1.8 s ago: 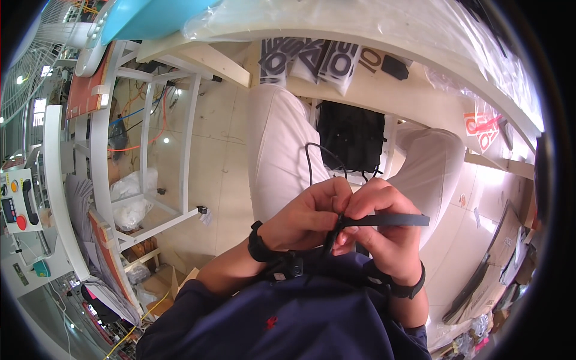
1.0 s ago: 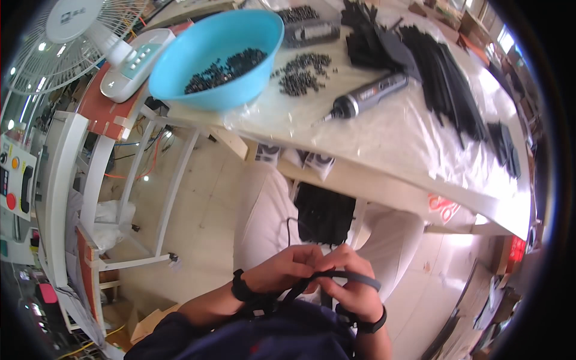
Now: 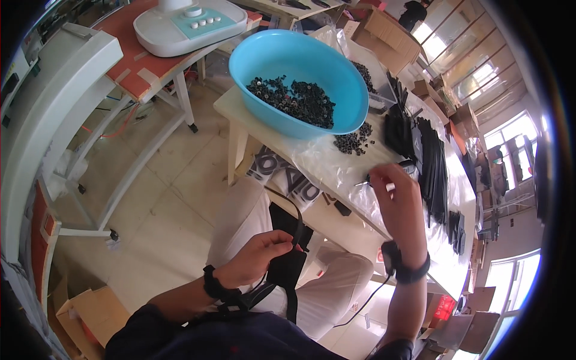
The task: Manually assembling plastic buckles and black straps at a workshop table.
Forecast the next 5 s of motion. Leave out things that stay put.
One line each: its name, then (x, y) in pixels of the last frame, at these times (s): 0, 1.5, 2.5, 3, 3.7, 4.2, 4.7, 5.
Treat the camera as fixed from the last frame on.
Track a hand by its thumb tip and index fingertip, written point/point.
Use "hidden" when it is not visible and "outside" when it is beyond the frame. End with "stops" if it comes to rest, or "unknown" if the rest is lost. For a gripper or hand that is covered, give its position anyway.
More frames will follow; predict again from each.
black tag with attached strap: (288, 259) (302, 255) (311, 256) (315, 250) (317, 252) (308, 254) (306, 272) (388, 172)
small black fastener: hidden (314, 249) (325, 262) (322, 257) (325, 257) hidden hidden hidden
left hand: (287, 246)/(295, 245) (302, 247)/(302, 246) (314, 269)/(316, 264) (312, 260)/(313, 257) (310, 262)/(316, 254) (311, 257)/(316, 253) (337, 258)/(357, 241) (456, 166)/(472, 146)
right hand: (377, 178)/(375, 175) (317, 258)/(325, 252) (324, 262)/(332, 263) (323, 263)/(331, 261) (325, 263)/(329, 263) (323, 253)/(328, 257) (325, 283)/(327, 279) (368, 268)/(365, 259)

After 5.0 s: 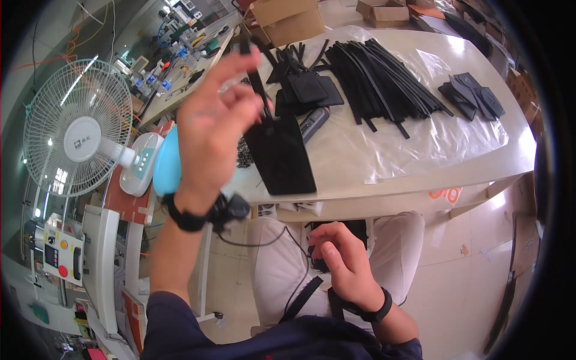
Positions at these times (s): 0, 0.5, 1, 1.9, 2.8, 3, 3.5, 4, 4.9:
black tag with attached strap: (279, 148) (313, 93) (303, 86) (303, 86) (303, 86) (303, 86) (303, 86) (303, 86) hidden
black strap: hidden hidden (384, 117) (356, 62) outside (258, 106) (287, 191) (301, 221) (284, 260)
black rectangular tag: hidden hidden hidden hidden hidden hidden (471, 99) (350, 276) (338, 291)
left hand: (252, 100)/(254, 57) (328, 71)/(329, 68) (378, 116)/(381, 113) (338, 40)/(341, 40) outside (187, 86)/(200, 69) (266, 178)/(278, 171) (262, 195)/(279, 189) (271, 252)/(283, 254)
right hand: (321, 246)/(315, 238) (353, 245)/(349, 242) (362, 253)/(361, 249) (458, 98)/(458, 87) (392, 107)/(401, 116) (422, 80)/(428, 78) (475, 104)/(477, 102) (363, 265)/(360, 260) (354, 276)/(346, 282)

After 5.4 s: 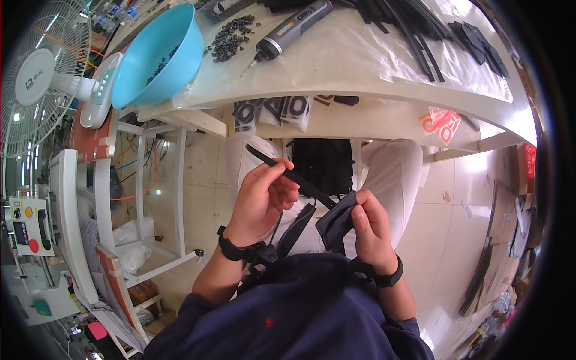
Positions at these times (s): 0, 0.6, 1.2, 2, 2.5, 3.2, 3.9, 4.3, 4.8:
black rectangular tag: (336, 221) (338, 221) (334, 221) (335, 218) (332, 217) (333, 217) (332, 217) (328, 216) (324, 217)
left hand: (278, 162)/(289, 165) (289, 170)/(299, 173) (285, 163)/(298, 163) (287, 163)/(301, 161) (282, 159)/(295, 157) (291, 163)/(304, 162) (291, 164)/(303, 162) (285, 163)/(298, 159) (292, 170)/(299, 156)
right hand: (354, 205)/(346, 212) (353, 206)/(344, 208) (350, 207)/(341, 209) (350, 203)/(341, 206) (348, 204)/(341, 205) (348, 202)/(340, 203) (347, 204)/(340, 203) (343, 206)/(338, 202) (330, 225)/(331, 198)

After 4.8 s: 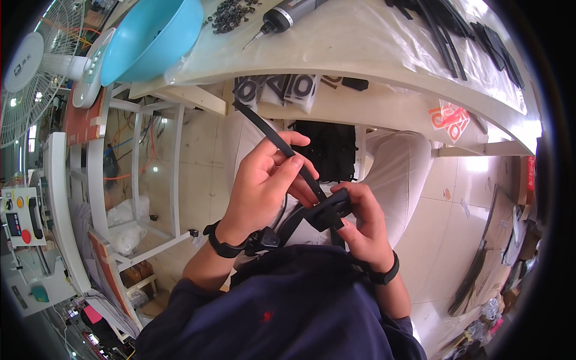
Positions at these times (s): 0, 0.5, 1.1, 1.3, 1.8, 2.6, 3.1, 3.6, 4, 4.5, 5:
black strap: (292, 156) (290, 150) (328, 155) (324, 159) (323, 161) (322, 158) (321, 155) (333, 163) (289, 130) (266, 142) (257, 132)
black rectangular tag: (328, 211) (339, 210) (343, 206) (340, 206) (337, 213) (335, 213) (333, 213) (333, 209) (301, 180) (276, 180) (266, 182)
left hand: (296, 157)/(305, 142) (309, 168)/(316, 147) (332, 188)/(338, 158) (330, 185)/(333, 158) (328, 188)/(331, 160) (324, 184)/(327, 156) (322, 179)/(324, 151) (328, 190)/(330, 181) (292, 169)/(296, 162) (269, 170)/(272, 160) (255, 166)/(258, 156)
right hand: (334, 220)/(337, 191) (338, 209)/(345, 200) (346, 194)/(347, 192) (342, 196)/(344, 191) (342, 199)/(343, 193) (338, 194)/(340, 189) (336, 193)/(338, 188) (339, 188)/(340, 183) (346, 134)/(344, 125) (258, 9)/(258, 9) (245, 8)/(252, 5)

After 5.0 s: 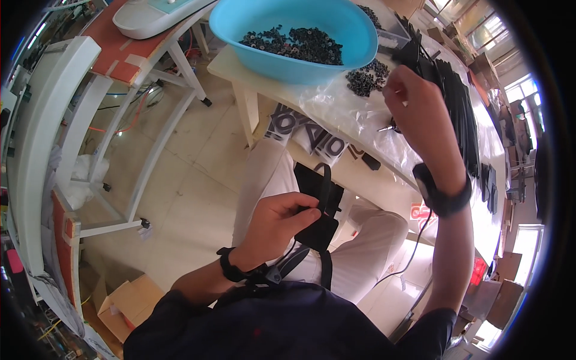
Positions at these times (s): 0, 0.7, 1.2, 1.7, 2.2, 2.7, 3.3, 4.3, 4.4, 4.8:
black strap: (325, 187) (344, 208) (354, 227) (355, 227) (355, 239) (350, 244) (347, 236) (353, 228) stops
black rectangular tag: (317, 232) (337, 280) (343, 285) (342, 274) (335, 279) (331, 282) (338, 287) (340, 267) stops
small black fastener: (384, 88) (348, 251) (351, 266) (352, 260) hidden hidden hidden hidden hidden hidden
left hand: (311, 215)/(316, 207) (328, 250)/(336, 237) (334, 272)/(335, 261) (333, 260)/(340, 249) (330, 265)/(341, 255) (325, 270)/(334, 260) (328, 279)/(328, 269) (337, 254)/(339, 244) (338, 252)/(339, 242) (340, 248)/(342, 237)
right hand: (388, 94)/(391, 94) (353, 254)/(362, 250) (356, 267)/(370, 268) (356, 264)/(368, 262) (351, 267)/(359, 257) (344, 269)/(355, 259) (346, 275)/(364, 279) (348, 258)/(362, 248) (349, 257)/(362, 246) (350, 254)/(364, 241)

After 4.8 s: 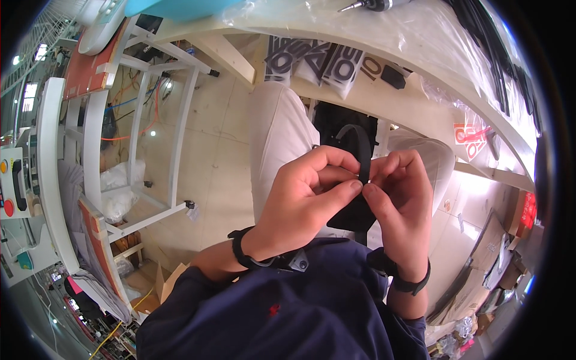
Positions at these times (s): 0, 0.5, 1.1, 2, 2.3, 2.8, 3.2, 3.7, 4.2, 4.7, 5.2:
black strap: (364, 151) (367, 153) (361, 148) (366, 148) (353, 133) (310, 118) (292, 104) (297, 102) (356, 134) (372, 148) (366, 159)
black rectangular tag: (353, 214) (353, 216) (356, 206) (359, 202) (349, 180) (320, 155) (309, 138) (309, 147) (358, 182) (370, 196) (356, 199)
small black fastener: hidden hidden hidden hidden hidden hidden outside (361, 48) (374, 168) (383, 182) (383, 188)
left hand: (351, 184)/(353, 168) (356, 190)/(355, 164) (360, 184)/(359, 173) (358, 176)/(360, 165) (348, 166)/(350, 159) (310, 143)/(314, 139) (297, 129)/(301, 126) (301, 130)/(304, 125) (355, 162)/(355, 158) (374, 183)/(372, 182) (370, 193)/(372, 188)
right hand: (367, 191)/(384, 170) (370, 189)/(388, 167) (372, 186)/(391, 158) (373, 181)/(391, 150) (367, 166)/(381, 146) outside outside outside (379, 171)/(384, 162) (383, 190)/(395, 184) (382, 195)/(394, 191)

